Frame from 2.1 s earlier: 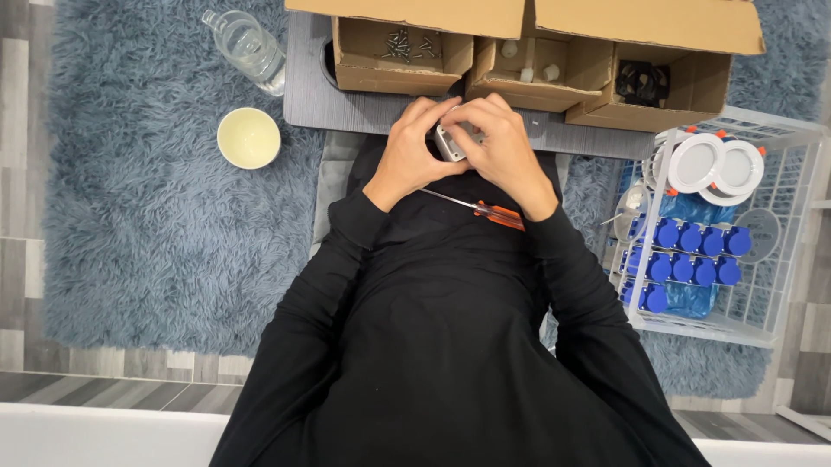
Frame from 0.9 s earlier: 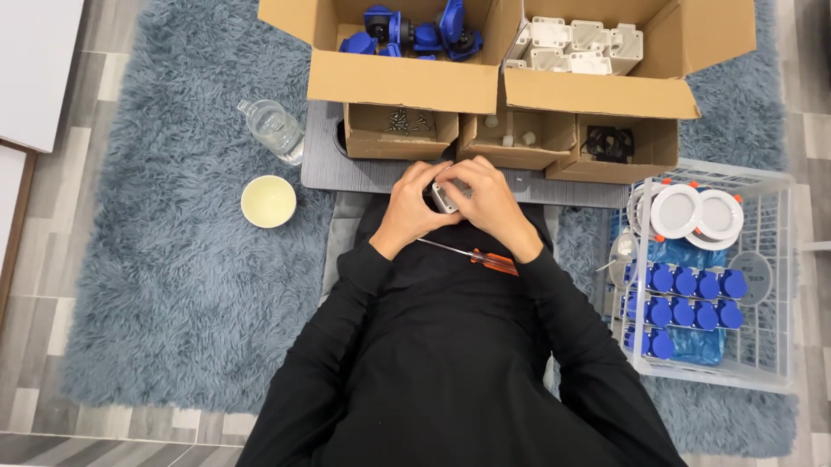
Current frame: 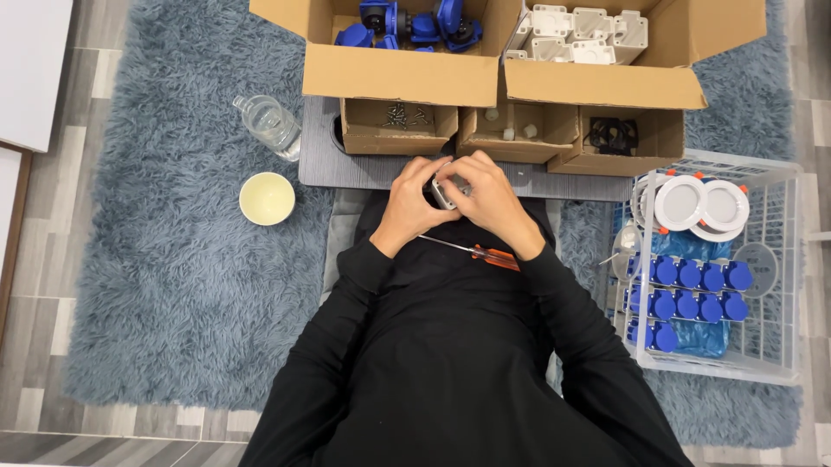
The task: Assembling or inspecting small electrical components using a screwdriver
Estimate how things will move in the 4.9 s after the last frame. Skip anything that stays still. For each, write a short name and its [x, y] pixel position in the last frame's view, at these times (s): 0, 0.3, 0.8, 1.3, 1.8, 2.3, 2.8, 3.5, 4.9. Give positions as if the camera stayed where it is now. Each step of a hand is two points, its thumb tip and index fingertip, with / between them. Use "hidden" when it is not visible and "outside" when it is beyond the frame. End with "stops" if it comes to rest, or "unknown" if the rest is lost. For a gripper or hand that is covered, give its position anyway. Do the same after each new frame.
left hand: [467, 212]/[451, 158] [463, 215]/[451, 162] [465, 212]/[450, 161] [459, 193]/[455, 160] [465, 203]/[452, 154] stops

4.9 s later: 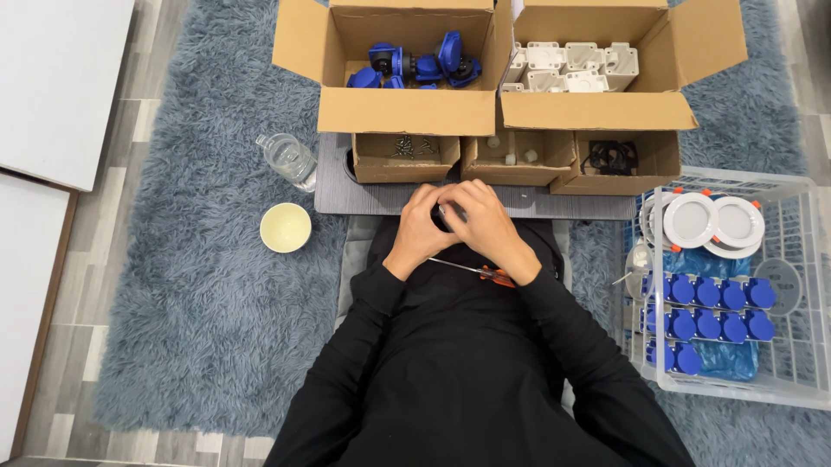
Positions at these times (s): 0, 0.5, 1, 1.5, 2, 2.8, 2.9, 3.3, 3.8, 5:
white plastic socket housing: [453, 214] [455, 213] [457, 209] [464, 218] stops
left hand: [475, 230]/[456, 190] [474, 230]/[458, 188] [471, 229]/[454, 188] [467, 241]/[450, 206] [473, 240]/[465, 202] [477, 238]/[464, 203] [476, 237]/[464, 202] [474, 238]/[464, 202] [478, 237]/[461, 204] [482, 247]/[471, 189]
right hand: [445, 205]/[441, 203] [446, 205]/[442, 205] [455, 210]/[450, 208] [468, 205]/[466, 202] [463, 203]/[459, 201] [465, 206]/[458, 203] [464, 205]/[458, 202] [465, 208]/[459, 205] [460, 204]/[453, 202] [468, 215]/[463, 213]

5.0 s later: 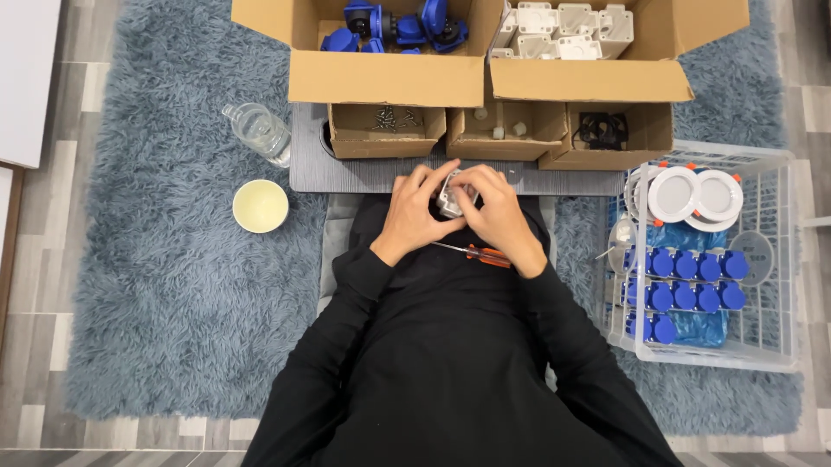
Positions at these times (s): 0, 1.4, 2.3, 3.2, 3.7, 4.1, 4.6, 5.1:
right hand: [455, 188]/[450, 186] [456, 200]/[450, 203] [455, 198]/[451, 199] stops

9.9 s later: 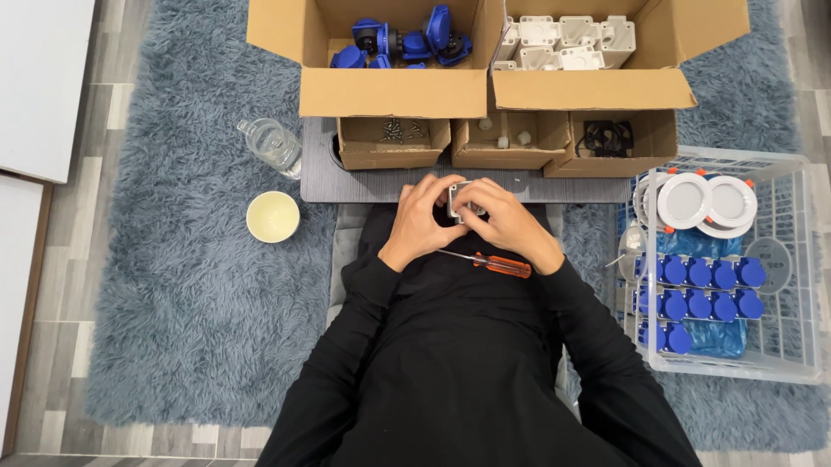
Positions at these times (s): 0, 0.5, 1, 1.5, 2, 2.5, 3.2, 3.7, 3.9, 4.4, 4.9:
right hand: [461, 209]/[455, 209] [462, 206]/[456, 207] [461, 210]/[456, 210] [460, 211]/[456, 211] [462, 212]/[458, 213] [468, 208]/[460, 207] [468, 208]/[462, 208] [472, 196]/[467, 196] [473, 193]/[468, 194] [474, 194]/[468, 191] [480, 192]/[478, 189]

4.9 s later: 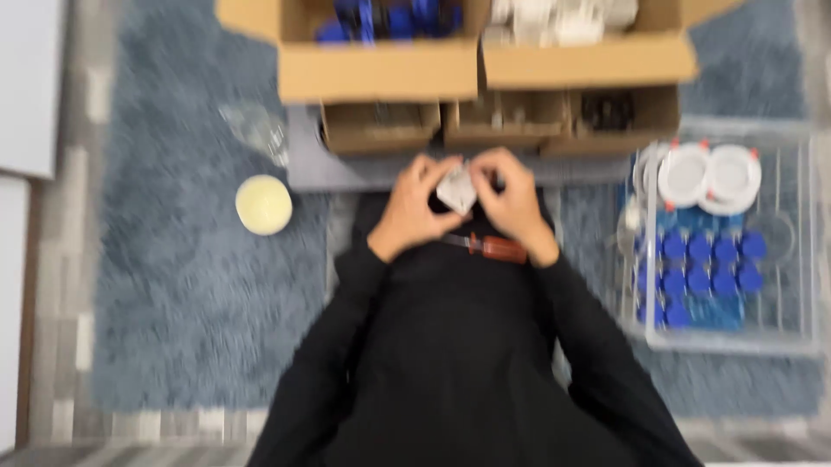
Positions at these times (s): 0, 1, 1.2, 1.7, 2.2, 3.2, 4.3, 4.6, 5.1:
left hand: [463, 219]/[459, 160] [477, 205]/[452, 163] [477, 206]/[451, 167] [476, 208]/[453, 169] [476, 214]/[460, 153] [472, 209]/[457, 166] stops
right hand: [474, 172]/[473, 169] [457, 168]/[452, 166] [454, 172]/[451, 169] [457, 177]/[455, 175] [470, 177]/[465, 174] [458, 168]/[454, 168] stops

